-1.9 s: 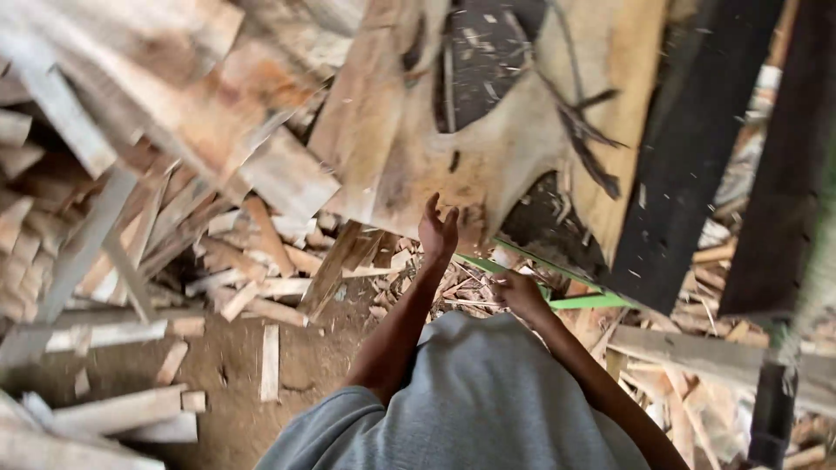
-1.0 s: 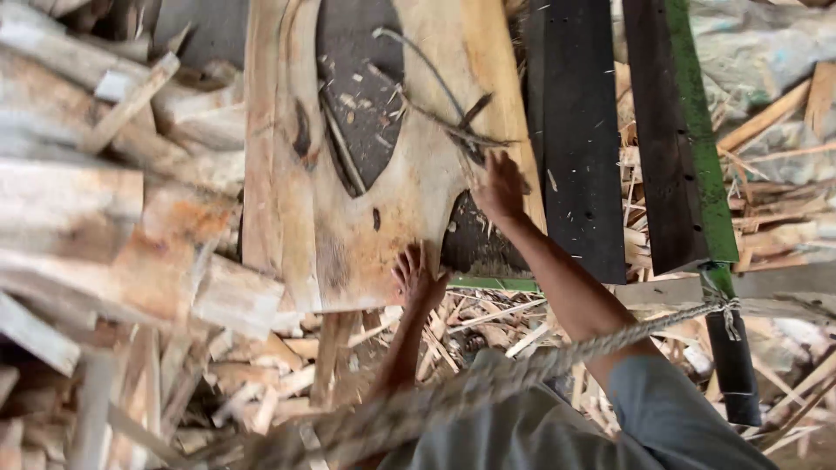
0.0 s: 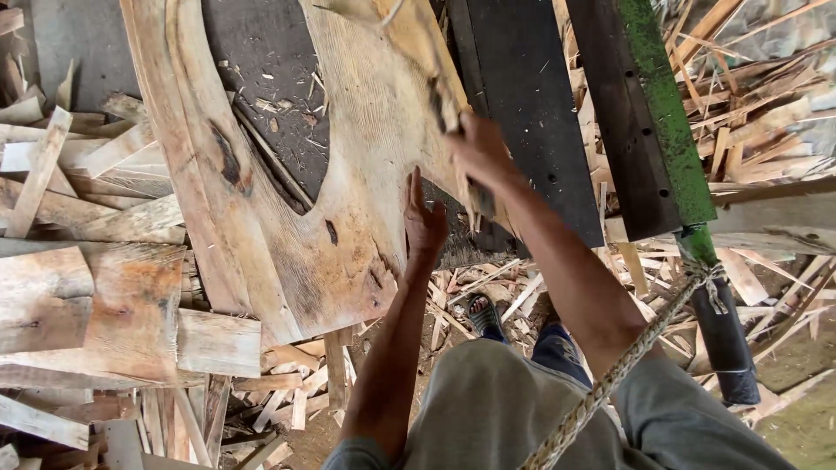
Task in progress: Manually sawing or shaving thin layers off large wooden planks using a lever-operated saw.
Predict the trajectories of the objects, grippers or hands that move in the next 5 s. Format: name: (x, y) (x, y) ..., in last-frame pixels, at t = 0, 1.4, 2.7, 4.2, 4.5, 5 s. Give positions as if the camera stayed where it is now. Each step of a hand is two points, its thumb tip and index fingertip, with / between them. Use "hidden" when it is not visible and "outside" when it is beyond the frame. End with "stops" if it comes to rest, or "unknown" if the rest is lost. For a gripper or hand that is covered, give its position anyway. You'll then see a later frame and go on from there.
wide veneer sheet with oval hole: (366, 137) (341, 131) (463, 163) (458, 153) (430, 165) (447, 146)
left hand: (437, 202)/(415, 167) (319, 314)/(328, 300) (405, 359)/(402, 348) (419, 298)/(421, 289) (429, 292)/(428, 280) (422, 280)/(422, 264)
right hand: (448, 136)/(454, 133) (470, 192)/(485, 150) (639, 295)/(648, 277) (706, 368)/(722, 342) (671, 360)/(688, 327) (678, 360)/(699, 333)

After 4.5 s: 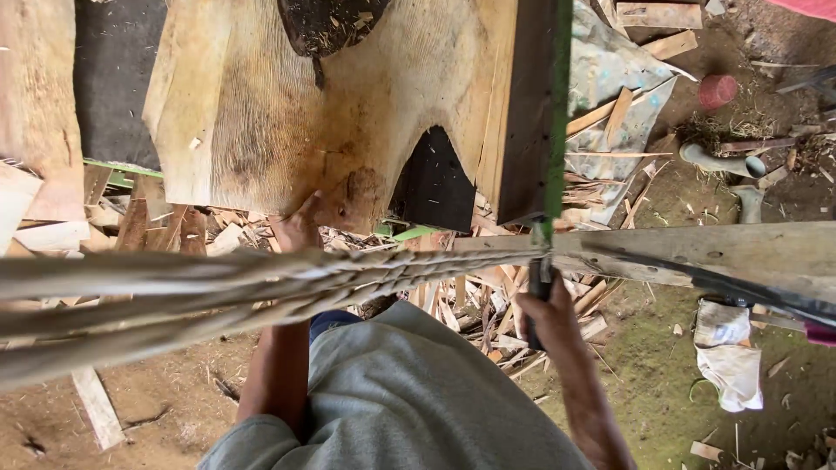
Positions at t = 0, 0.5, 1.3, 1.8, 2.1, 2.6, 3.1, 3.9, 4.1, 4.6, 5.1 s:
wide veneer sheet with oval hole: (379, 78) (390, 80) (371, 69) (376, 68) (406, 64) (398, 79) (391, 90) (390, 99) (391, 95) (399, 83) (438, 90)
green cutter lever with black handle: (539, 117) (551, 131) (536, 131) (507, 141) (566, 134) (557, 128) stops
left hand: (325, 217)/(328, 206) (316, 213)/(322, 197) (316, 190)/(320, 174) (324, 195)/(327, 179) (322, 195)/(335, 183) (310, 219)/(319, 217) (289, 250)/(296, 245) (226, 270)/(235, 263) (236, 270)/(245, 263) (224, 275)/(236, 267) (244, 275)/(221, 267)
right hand: (517, 296)/(532, 279) (519, 304)/(536, 288) (520, 301)/(536, 292) (484, 300)/(493, 296) (536, 306)/(547, 308) (533, 304)/(538, 302) (511, 317)/(527, 304) (416, 214)/(408, 212) (406, 194)/(413, 177) (396, 168)/(401, 173) (439, 176)/(442, 176)

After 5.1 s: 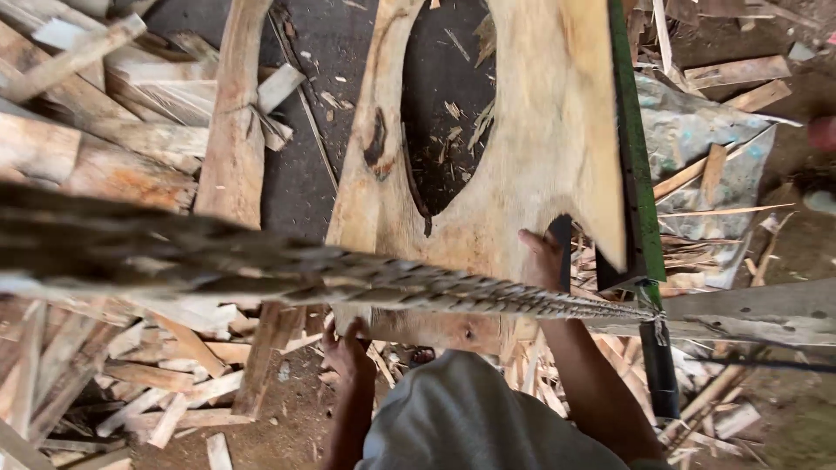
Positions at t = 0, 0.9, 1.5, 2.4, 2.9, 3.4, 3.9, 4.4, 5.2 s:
wide veneer sheet with oval hole: (516, 163) (521, 140) (405, 117) (392, 155) (391, 155) (393, 174) (408, 183) (406, 193) (435, 164)
left hand: (357, 324)/(338, 317) (385, 334)/(377, 326) (381, 293)/(413, 280) (393, 312)/(405, 302) (348, 284)/(371, 283) (377, 269)/(372, 275) (370, 249)/(338, 251) (356, 229)/(324, 219) (393, 222)/(387, 207)
right hand: (522, 233)/(524, 233) (523, 204)/(531, 206) (375, 224)/(384, 188) (556, 322)/(553, 319) (566, 328)/(562, 325) (580, 325)/(578, 319) (584, 329)/(585, 321) (597, 345)/(595, 337) (594, 372)/(596, 369)

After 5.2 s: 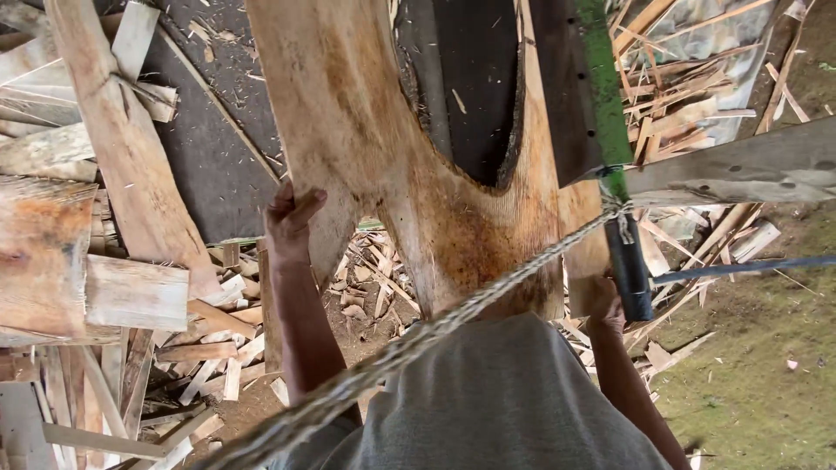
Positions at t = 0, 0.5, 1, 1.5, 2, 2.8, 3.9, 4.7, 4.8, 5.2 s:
wide veneer sheet with oval hole: (359, 104) (396, 126) (413, 125) (438, 106) (443, 106) (445, 95) (448, 105) (453, 63) (450, 60) (463, 62)
green cutter lever with black handle: (584, 98) (599, 98) (603, 117) (586, 112) (594, 98) (580, 70) (594, 81) (585, 91) (579, 83) (571, 90)
left hand: (321, 197)/(308, 181) (367, 204)/(353, 212) (372, 201)/(366, 209) (403, 204)/(397, 196) (410, 226)/(403, 213) (418, 224)/(407, 211) (418, 232)/(408, 219) (422, 180)/(413, 168) (424, 178)/(414, 166) (427, 169)/(424, 165)
right hand: (595, 281)/(596, 277) (594, 271)/(598, 251) (615, 283)/(616, 262) (610, 282)/(614, 268) (609, 286)/(611, 269) (610, 276)/(609, 247) (606, 276)/(608, 245) (607, 282)/(609, 252) (602, 281)/(607, 265) (579, 278)/(595, 246)

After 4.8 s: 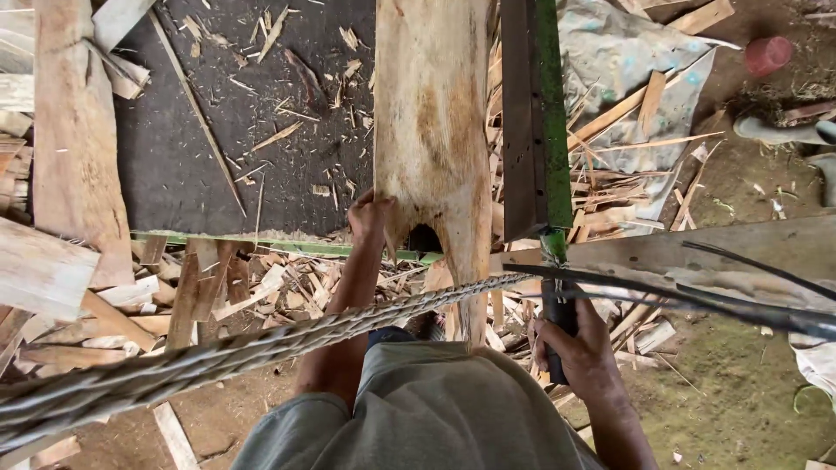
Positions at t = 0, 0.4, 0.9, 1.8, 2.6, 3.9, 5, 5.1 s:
wide veneer sheet with oval hole: (431, 98) (443, 102) (439, 98) (452, 96) (426, 56) (282, 133) (290, 136) (286, 121)
green cutter lever with black handle: (536, 131) (527, 143) (520, 139) (536, 151) (541, 130) (555, 149) (533, 173) (539, 159)
left hand: (389, 202)/(381, 189) (393, 195)/(391, 190) (396, 192)/(397, 189) (406, 136)/(400, 128) (398, 145)/(398, 136) (388, 169)/(386, 182) (416, 167)/(407, 190) (414, 166)/(406, 187)
right hand: (539, 324)/(545, 310) (519, 320)/(538, 292) (515, 311)/(524, 299) (531, 304)/(547, 295) (533, 309)/(551, 303) (549, 295)/(567, 281) (523, 301)/(544, 293) (523, 302)/(544, 294)

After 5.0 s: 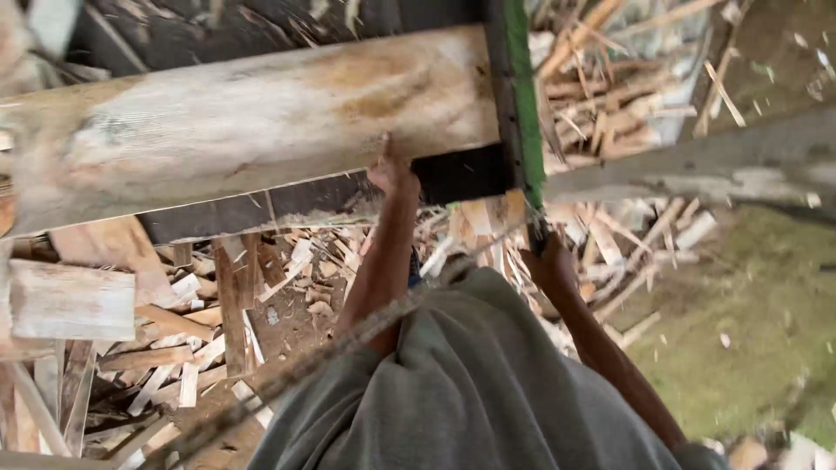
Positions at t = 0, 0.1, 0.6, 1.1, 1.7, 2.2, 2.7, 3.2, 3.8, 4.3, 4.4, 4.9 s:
wide veneer sheet with oval hole: (242, 131) (231, 115) (292, 82) (342, 80) (315, 120) (260, 158) (203, 177) (219, 126) (220, 102) (235, 92) (225, 95) (241, 96)
green cutter lever with black handle: (516, 111) (520, 94) (515, 70) (515, 74) (538, 94) (538, 94) (538, 94) (545, 98) (532, 100) (538, 104) (517, 107) (535, 112)
left hand: (388, 130)/(384, 159) (385, 130)/(381, 156) (307, 191)/(312, 188) (413, 231)/(371, 187) (306, 259)/(310, 221) (318, 302)/(313, 283) (230, 221)/(225, 213) (206, 167)/(198, 150) (223, 140)/(207, 142) (238, 131)/(224, 136) (239, 132)/(230, 134) (245, 130)/(238, 131)
right hand: (527, 250)/(548, 237) (527, 252)/(549, 239) (541, 260)/(560, 254) (541, 262)/(563, 255) (399, 221)/(414, 187) (308, 162)/(305, 170) (473, 227)/(457, 221) (563, 264)/(576, 248) (555, 266)/(570, 253) (542, 261)/(556, 250) (540, 253)/(554, 241) (555, 268)/(573, 255)

